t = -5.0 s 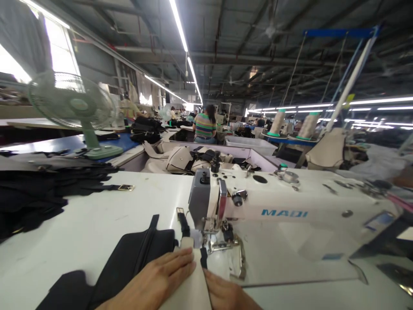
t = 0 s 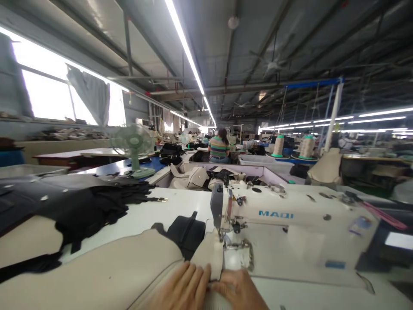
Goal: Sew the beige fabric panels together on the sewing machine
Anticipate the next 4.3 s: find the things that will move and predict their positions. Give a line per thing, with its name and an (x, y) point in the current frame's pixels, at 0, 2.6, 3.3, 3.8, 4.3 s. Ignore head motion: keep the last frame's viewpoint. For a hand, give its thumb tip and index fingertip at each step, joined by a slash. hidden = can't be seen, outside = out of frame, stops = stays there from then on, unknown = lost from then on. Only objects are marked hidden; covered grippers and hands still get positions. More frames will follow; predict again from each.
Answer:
beige fabric panel assembly with black backing: (129, 271) (146, 257) (152, 255) (157, 246) (159, 230)
right hand: (206, 283)/(212, 298) (224, 264)/(217, 261) (234, 255)/(238, 247) (230, 263)/(219, 252) (229, 255)/(221, 256)

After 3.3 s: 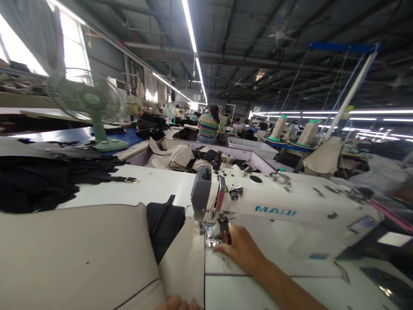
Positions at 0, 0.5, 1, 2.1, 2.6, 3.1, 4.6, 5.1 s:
beige fabric panel assembly with black backing: (103, 258) (114, 243) (119, 223) (133, 216) (128, 210) (138, 201) outside outside
right hand: (217, 250)/(223, 242) (212, 261)/(199, 250) (212, 256)/(201, 256) (203, 253)/(203, 259) (203, 253)/(198, 250) (204, 249)/(199, 247) (352, 259)/(329, 234) (214, 251)/(209, 249)

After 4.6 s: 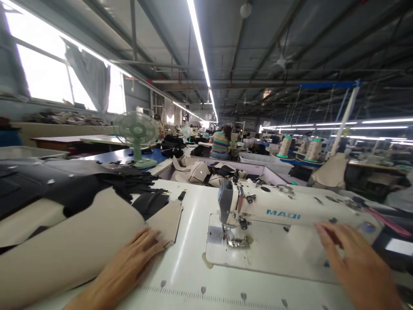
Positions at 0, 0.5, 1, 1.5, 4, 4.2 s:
beige fabric panel assembly with black backing: (97, 239) (106, 239) (118, 238) (118, 238) (109, 242) (104, 245)
right hand: (324, 236)/(316, 225) (234, 246)/(230, 244) (227, 234)/(227, 233) (231, 234)/(230, 234) (223, 252)/(222, 253) (198, 261)/(194, 256)

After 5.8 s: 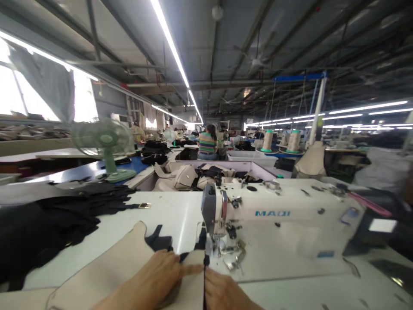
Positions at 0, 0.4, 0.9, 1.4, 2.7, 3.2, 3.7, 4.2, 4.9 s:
beige fabric panel assembly with black backing: (126, 271) (147, 258) (160, 256) (158, 252) (157, 252) (156, 251) (153, 252) (153, 247) (134, 285)
left hand: (175, 273)/(200, 266) (183, 269)/(207, 264) unknown
right hand: (196, 298)/(193, 295) (208, 291)/(208, 297) (223, 279)/(213, 279) (217, 284)/(211, 281) (216, 289)/(208, 283) (218, 279)/(207, 276) (219, 273)/(208, 275) (220, 266)/(209, 273) outside

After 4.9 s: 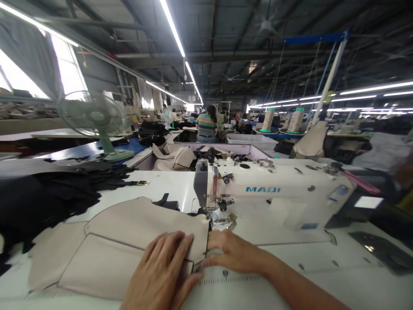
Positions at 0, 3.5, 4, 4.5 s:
beige fabric panel assembly with black backing: (126, 245) (170, 217) (172, 212) (172, 200)
right hand: (201, 272)/(194, 270) (217, 233)/(221, 224) (216, 236)/(205, 229) (212, 233)/(206, 232)

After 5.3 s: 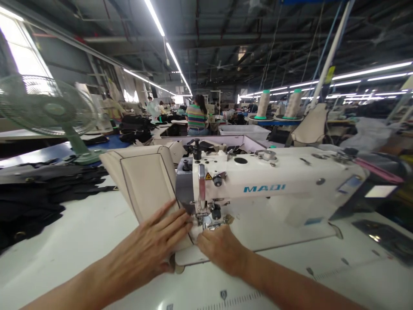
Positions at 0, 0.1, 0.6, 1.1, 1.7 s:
beige fabric panel assembly with black backing: (148, 189) (148, 191) (150, 200) (158, 192) (157, 187)
left hand: (182, 273)/(195, 225) (181, 258)/(192, 223) (188, 258)/(197, 249) (193, 246)/(196, 239) (193, 230)/(195, 227)
right hand: (200, 242)/(202, 249) (202, 242)/(202, 250) (205, 251)/(196, 246) (197, 248)/(198, 234) (199, 241)/(198, 229)

